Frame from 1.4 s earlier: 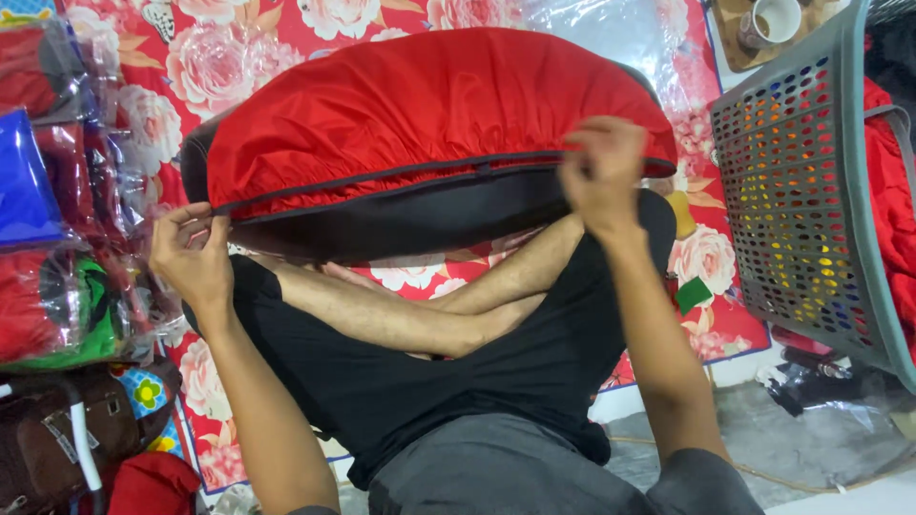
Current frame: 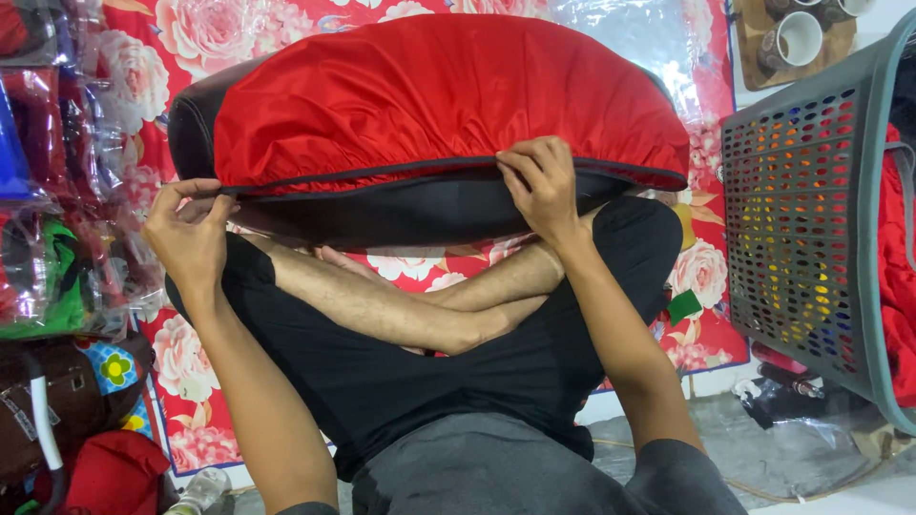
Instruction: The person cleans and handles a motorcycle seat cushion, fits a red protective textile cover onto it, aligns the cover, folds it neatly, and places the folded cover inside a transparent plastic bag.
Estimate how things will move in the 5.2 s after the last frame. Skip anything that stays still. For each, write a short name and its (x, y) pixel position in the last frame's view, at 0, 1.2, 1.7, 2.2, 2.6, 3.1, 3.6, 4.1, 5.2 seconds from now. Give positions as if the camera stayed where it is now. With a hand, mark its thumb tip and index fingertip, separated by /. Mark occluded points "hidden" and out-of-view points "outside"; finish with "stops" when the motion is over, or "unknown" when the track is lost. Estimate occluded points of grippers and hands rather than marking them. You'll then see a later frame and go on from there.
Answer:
red fabric seat cover with black trim: (447, 103) (454, 96) (463, 87) (452, 89) (468, 102) (472, 92) (504, 96) (490, 87) (446, 89)
left hand: (225, 198)/(216, 188) (208, 173)/(201, 164) (203, 159)/(204, 152) (222, 153)/(209, 149) (214, 144)/(203, 151) (430, 181)/(430, 182) (501, 156)/(509, 156) (497, 152)/(507, 156) (490, 151)/(491, 158)
right hand: (499, 160)/(501, 157) (499, 164)/(500, 163) (497, 157)/(497, 159) (499, 161)/(495, 159) (504, 167)/(499, 158) (677, 203)/(711, 191) (707, 178)/(724, 176) (661, 202)/(673, 192) (698, 191)/(714, 195)

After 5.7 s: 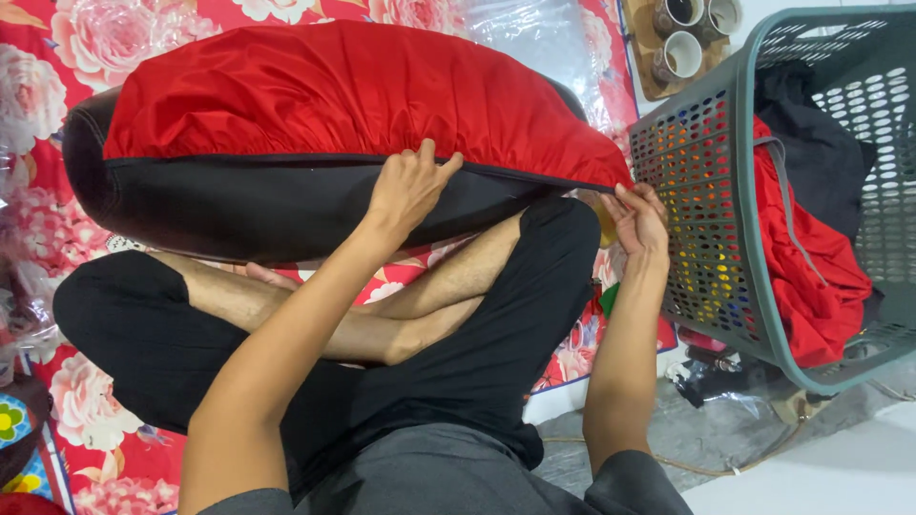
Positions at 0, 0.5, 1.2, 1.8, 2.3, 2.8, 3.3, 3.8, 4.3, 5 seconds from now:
red fabric seat cover with black trim: (361, 94) (373, 95) (384, 95) (270, 92) (195, 114) (175, 110) (223, 108) (267, 103) (261, 100) (254, 105)
left hand: (431, 168)/(452, 162) (447, 164)/(457, 161) (431, 175)/(431, 155) (417, 189)/(423, 185) (363, 246)/(366, 245) (74, 180)/(66, 165) (114, 164)/(90, 158) (148, 173)/(119, 160) (155, 170)/(119, 154) (100, 158)/(101, 153)
right hand: (619, 187)/(636, 188) (621, 172)/(636, 171) (661, 141)/(690, 140) (115, 155)/(68, 125) (83, 159)/(66, 162) (94, 178)/(58, 166) (376, 170)/(381, 140) (413, 156)/(409, 141) (402, 151)/(392, 143) (397, 157)/(395, 162)

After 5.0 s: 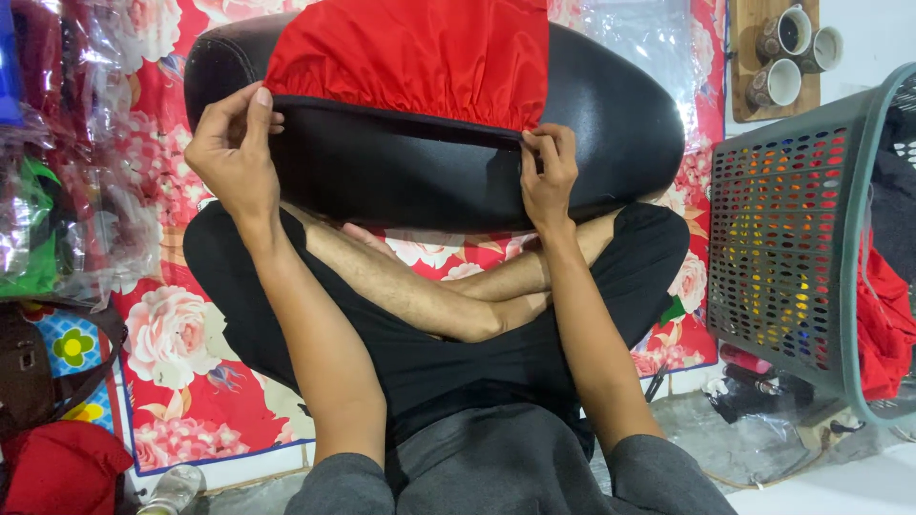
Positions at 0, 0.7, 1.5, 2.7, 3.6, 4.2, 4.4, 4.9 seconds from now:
red fabric seat cover with black trim: (415, 60) (414, 57) (412, 54) (425, 46) (553, 76) (516, 110) (515, 106) (526, 112)
left hand: (261, 91)/(259, 85) (277, 76)/(256, 66) (277, 90)/(249, 81) (273, 88)/(262, 96) outside (664, 169)/(662, 177) (662, 133)/(652, 129) (401, 18)/(401, 14)
right hand: (528, 136)/(527, 141) (524, 138)/(523, 150) (507, 141)/(511, 143) (512, 143)/(520, 146) (479, 136)/(485, 141) (460, 183)/(464, 198) (462, 180)/(458, 189) (465, 183)/(467, 198)

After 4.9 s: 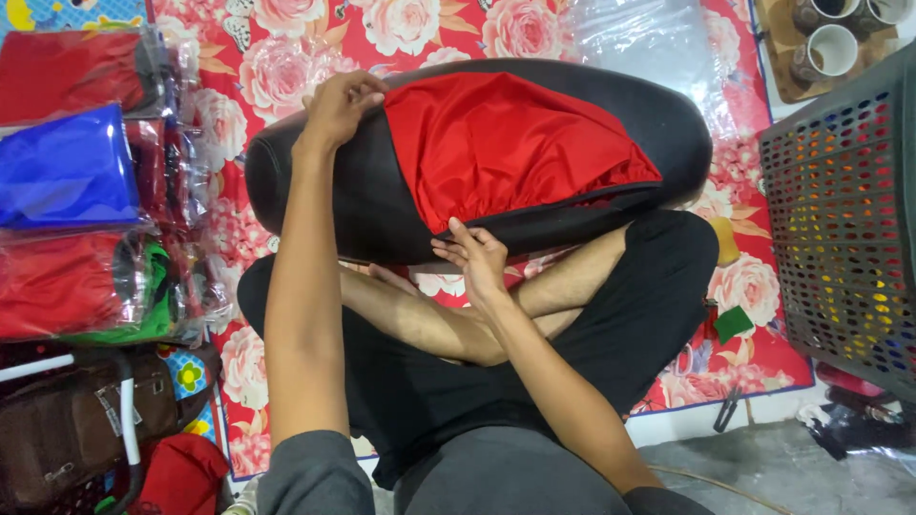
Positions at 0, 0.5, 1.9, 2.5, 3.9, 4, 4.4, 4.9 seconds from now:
red fabric seat cover with black trim: (504, 150) (492, 140) (492, 150) (493, 146) (500, 191) (497, 193) stops
left hand: (384, 97)/(385, 93) (358, 79)/(363, 77) (443, 224)/(438, 227) (434, 219)/(428, 220) (412, 162)/(420, 150) (431, 227)/(443, 219) (451, 299)/(474, 296) (465, 300)/(468, 291)
right hand: (453, 222)/(458, 235) (450, 220)/(457, 233) (640, 163)/(649, 163) (634, 169)/(647, 159) (470, 336)/(508, 305) (468, 333)/(500, 311) (460, 333)/(498, 310) (524, 307)/(507, 273)

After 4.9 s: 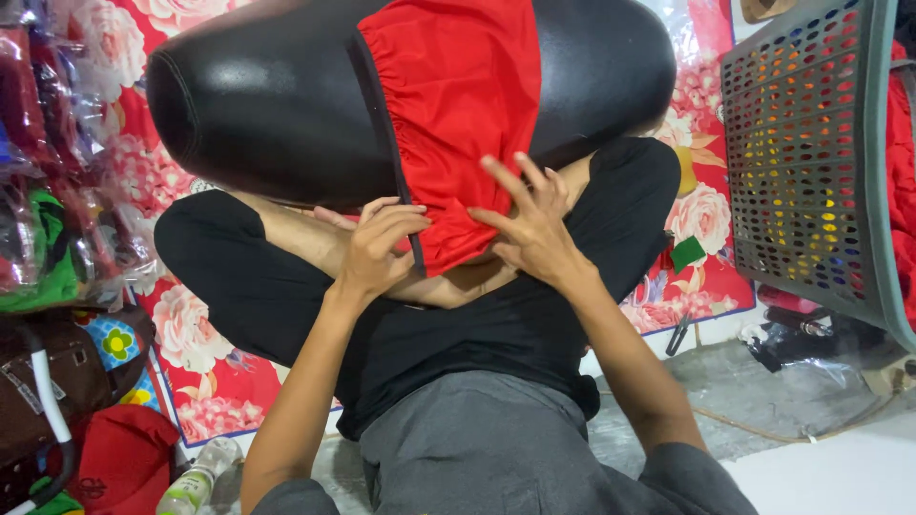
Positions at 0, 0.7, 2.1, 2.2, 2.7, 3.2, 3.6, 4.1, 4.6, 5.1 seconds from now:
red fabric seat cover with black trim: (455, 122) (457, 90) (456, 89) (454, 91) (452, 87) (455, 74) (453, 71) (451, 68) (459, 64) (450, 64)
left hand: (427, 239)/(429, 228) (418, 128)/(404, 130) (385, 185)/(413, 149) (386, 173)/(416, 142) (392, 143)/(396, 131) (393, 77)/(381, 52) (387, 52)/(382, 83) (390, 41)/(378, 81) (452, 73)/(449, 17) (452, 86)/(432, 24)
right hand: (489, 244)/(471, 207) (463, 144)/(477, 117) (474, 122)/(469, 119) (475, 122)/(469, 117) (480, 137)/(483, 106) (508, 58)/(514, 74) outside/(509, 20) outside/(516, 25) outside/(509, 24) (498, 4)/(507, 22)

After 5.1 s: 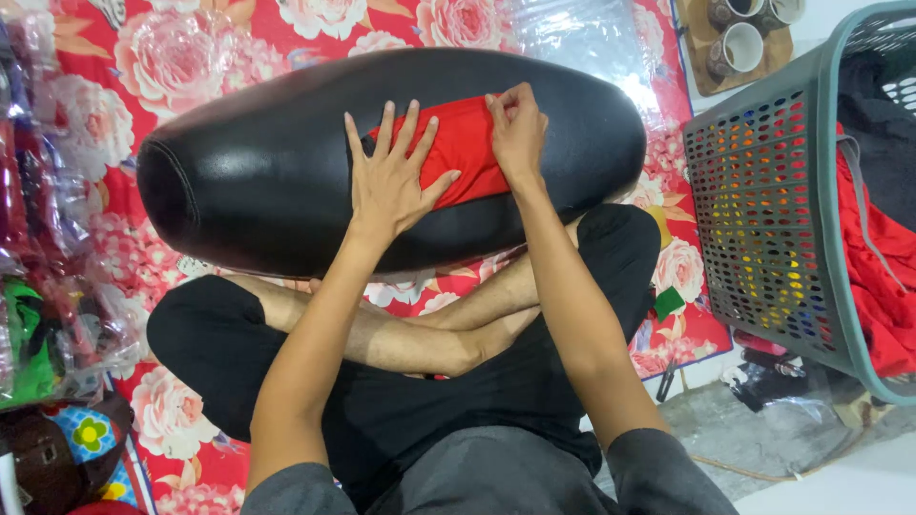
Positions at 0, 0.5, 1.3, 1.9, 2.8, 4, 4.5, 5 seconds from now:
red fabric seat cover with black trim: (451, 150) (452, 152) (466, 147) (473, 143) (468, 144) (465, 143) (461, 140) (442, 148)
right hand: (493, 97)/(501, 112) (499, 135)/(512, 117) (520, 178)/(535, 163) (528, 176)/(536, 181) (511, 98)/(514, 99) (526, 182)/(532, 173) (481, 157)/(488, 126) (448, 159)/(447, 111)

